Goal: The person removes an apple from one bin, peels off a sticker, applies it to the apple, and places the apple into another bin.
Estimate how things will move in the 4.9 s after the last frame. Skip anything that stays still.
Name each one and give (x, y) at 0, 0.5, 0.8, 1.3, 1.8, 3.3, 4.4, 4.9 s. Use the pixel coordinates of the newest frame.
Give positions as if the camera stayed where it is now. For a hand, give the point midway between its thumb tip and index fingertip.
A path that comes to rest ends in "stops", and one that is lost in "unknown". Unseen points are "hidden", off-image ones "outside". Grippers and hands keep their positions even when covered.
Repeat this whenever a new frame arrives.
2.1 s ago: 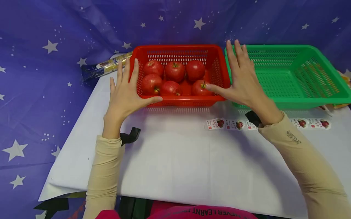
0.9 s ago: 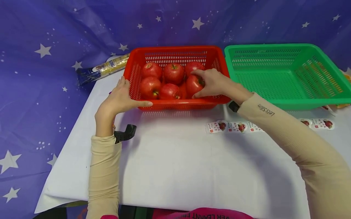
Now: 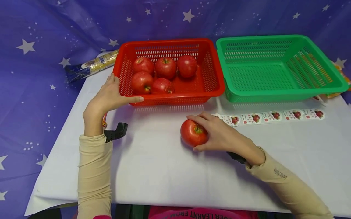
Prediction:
red apple: (194, 133) (192, 134) (195, 135) (202, 141) (200, 142) (201, 146) (199, 126) (199, 126)
white apple-print sticker: (210, 120) (210, 120) (210, 120) (210, 119) (210, 120) (220, 120) (210, 127) (207, 127)
left hand: (131, 86) (160, 98) (196, 133) (205, 142) (211, 114) (205, 135) (205, 129) (206, 124)
right hand: (190, 134) (191, 134) (212, 120) (216, 118) (217, 120) (224, 123) (212, 126) (209, 124)

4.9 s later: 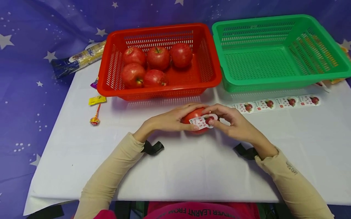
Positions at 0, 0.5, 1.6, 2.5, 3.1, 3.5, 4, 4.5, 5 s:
red apple: (196, 120) (197, 120) (201, 124) (205, 128) (204, 128) (210, 129) (274, 87) (239, 38) (230, 51)
white apple-print sticker: (203, 122) (200, 122) (205, 129) (209, 136) (209, 136) (214, 137) (288, 98) (238, 42) (229, 58)
left hand: (203, 119) (200, 116) (205, 122) (212, 129) (212, 129) (219, 120) (239, 67) (236, 72) (236, 72)
right hand: (205, 119) (211, 107) (207, 122) (217, 130) (220, 126) (209, 121) (270, 87) (238, 35) (233, 48)

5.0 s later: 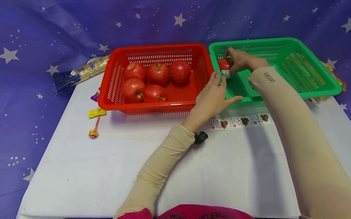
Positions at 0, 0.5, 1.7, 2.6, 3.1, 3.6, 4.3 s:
red apple: (155, 94) (155, 94) (158, 91) (169, 84) (185, 134) (189, 141) (203, 146)
strip of apple stickers: (265, 118) (265, 118) (265, 118) (265, 118) (265, 118) (265, 118) (279, 119)
left hand: (233, 86) (233, 89) (115, 98) (116, 100) (116, 100) (136, 101) (203, 146)
right hand: (229, 64) (228, 63) (148, 92) (164, 92) (182, 142) (187, 148) (217, 124)

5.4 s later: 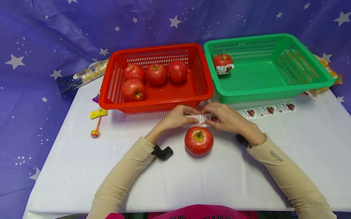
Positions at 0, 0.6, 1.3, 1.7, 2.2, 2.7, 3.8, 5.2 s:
red apple: (199, 141) (199, 141) (199, 141) (199, 141) (201, 138) (202, 134) (200, 126) (198, 126)
white apple-print sticker: (207, 120) (207, 121) (214, 112) (219, 115) (217, 115) (216, 122) (209, 126) (204, 127)
strip of apple stickers: (260, 112) (265, 123) (252, 131) (271, 133) stops
left hand: (199, 118) (199, 117) (193, 113) (202, 120) (209, 144) (206, 135) (206, 124) (202, 125)
right hand: (203, 119) (203, 118) (212, 113) (212, 114) (212, 113) (210, 123) (200, 123) (203, 115)

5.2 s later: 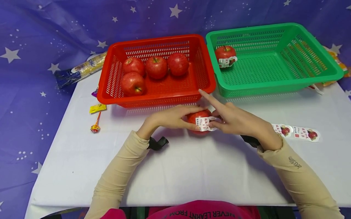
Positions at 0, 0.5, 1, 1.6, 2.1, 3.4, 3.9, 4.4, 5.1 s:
red apple: (200, 122) (199, 121) (199, 121) (197, 120) (197, 120) (197, 124) (202, 125) (262, 54) (256, 58)
white apple-print sticker: (206, 123) (203, 126) (203, 127) (201, 124) (201, 125) (200, 127) (204, 127) (266, 54) (254, 62)
left hand: (203, 121) (201, 122) (201, 123) (198, 121) (198, 122) (200, 124) (210, 119) (229, 66) (228, 75)
right hand: (204, 111) (205, 113) (204, 115) (203, 117) (205, 116) (198, 126) (205, 126) (267, 59) (258, 59)

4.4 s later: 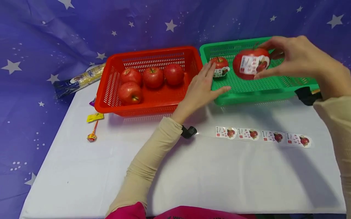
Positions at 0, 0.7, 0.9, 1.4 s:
red apple: (251, 63) (247, 67) (240, 66) (239, 66)
white apple-print sticker: (254, 64) (245, 71) (238, 71) (238, 70)
left hand: (221, 75) (221, 83) (221, 83) unknown
right hand: (255, 68) (249, 69) (244, 67) unknown

